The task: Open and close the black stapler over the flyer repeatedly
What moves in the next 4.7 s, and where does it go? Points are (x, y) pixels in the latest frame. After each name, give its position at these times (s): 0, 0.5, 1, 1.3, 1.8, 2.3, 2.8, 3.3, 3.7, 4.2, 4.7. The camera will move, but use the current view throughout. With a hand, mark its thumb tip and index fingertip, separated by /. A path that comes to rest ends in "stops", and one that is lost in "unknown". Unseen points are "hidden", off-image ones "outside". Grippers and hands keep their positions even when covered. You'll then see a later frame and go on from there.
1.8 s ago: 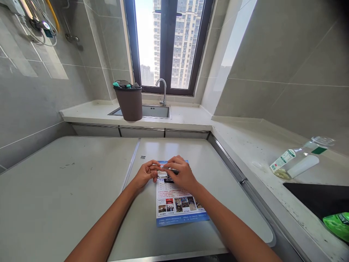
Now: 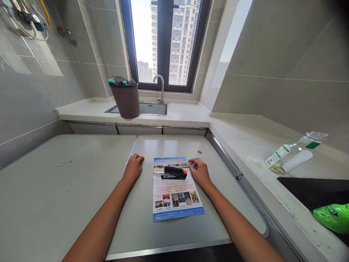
left hand: (141, 161)/(145, 159) (150, 160)/(150, 159) (155, 162)/(158, 161) (155, 162)/(159, 157) (157, 166)/(162, 163) (160, 174)/(162, 171) (160, 174)/(161, 173) (155, 176)/(158, 175) (160, 176)/(161, 175) (164, 176)/(164, 170) (160, 170)/(162, 165)
right hand: (191, 165)/(188, 163) (196, 163)/(192, 162) (195, 164)/(191, 163) (195, 164)/(191, 164) (195, 164)/(191, 164) (195, 164)/(191, 164) (195, 165)/(191, 165) (194, 164)/(191, 164) (174, 179)/(170, 169) (172, 182)/(171, 172) (174, 183)/(171, 172)

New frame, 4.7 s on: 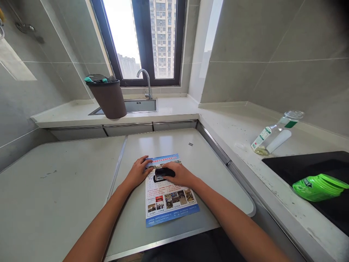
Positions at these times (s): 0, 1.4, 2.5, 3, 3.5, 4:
black stapler: (165, 174) (182, 158) (181, 165) (177, 165) (174, 163) (172, 163)
blue and white printed flyer: (168, 189) (158, 180) (157, 184) (159, 184) stops
left hand: (152, 168)/(153, 162) (141, 160)/(141, 155) (142, 162)/(142, 158) (144, 162)/(144, 159) stops
right hand: (165, 178)/(161, 168) (183, 161)/(179, 156) (183, 167)/(177, 163) (175, 168)/(172, 162) (174, 166)/(168, 160) (174, 166)/(167, 160)

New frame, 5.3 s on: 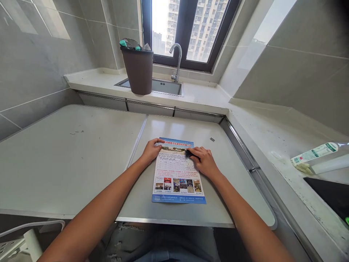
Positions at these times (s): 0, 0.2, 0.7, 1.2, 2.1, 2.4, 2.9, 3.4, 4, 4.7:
black stapler: (190, 154) (189, 154) (189, 154) (189, 153) (205, 148) (199, 146) (171, 160) (209, 161) (152, 155) (152, 155)
blue and white printed flyer: (178, 170) (178, 170) (178, 169) (176, 169) (175, 171) (176, 171) (176, 175) (211, 173) (216, 176) (216, 174)
left hand: (164, 146)/(165, 143) (164, 146)/(165, 143) (165, 147)/(165, 143) (165, 146)/(165, 142) (165, 145)/(165, 142) (165, 145)/(165, 142) (157, 141)/(158, 138) (153, 134)/(153, 136) (150, 132)/(151, 135) (148, 131)/(142, 141)
right hand: (192, 156)/(186, 150) (192, 156)/(186, 150) (193, 157)/(186, 151) (193, 157)/(186, 149) (207, 152)/(206, 146) (202, 150)/(200, 142) (174, 164)/(171, 156) (209, 164)/(206, 156) (218, 141)/(216, 142) (208, 145)/(211, 138)

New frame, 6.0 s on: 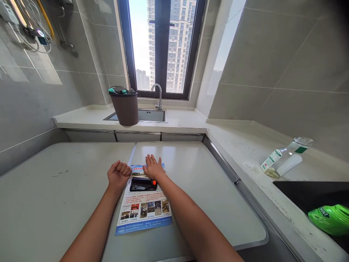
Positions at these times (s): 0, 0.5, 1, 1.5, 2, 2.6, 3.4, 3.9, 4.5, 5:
black stapler: (143, 185) (143, 185) (143, 185) (143, 185) (143, 185) (143, 185) (143, 185) (141, 186) (171, 179) (172, 176)
blue and white printed flyer: (145, 198) (143, 199) (143, 199) (143, 199) (143, 199) (143, 199) (143, 199) (143, 199) (176, 191) (177, 191)
right hand: (143, 166)/(145, 157) (143, 167)/(145, 156) (179, 164)/(179, 168) (194, 164)/(193, 169) (193, 164)/(194, 168) (193, 164)/(194, 168) (190, 165)/(191, 169) (146, 186)/(147, 172) (173, 185)/(171, 178) (174, 180)/(172, 172)

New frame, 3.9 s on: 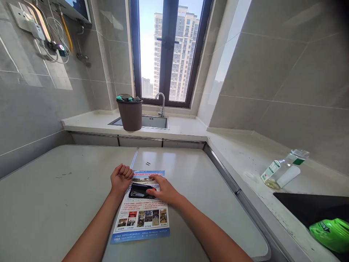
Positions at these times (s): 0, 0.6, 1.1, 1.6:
black stapler: (142, 191) (172, 186) (173, 183) (174, 182)
blue and white printed flyer: (143, 205) (177, 198) stops
right hand: (148, 191)/(149, 177) (174, 192)/(172, 184) (175, 186)/(174, 178) (176, 184)/(174, 177)

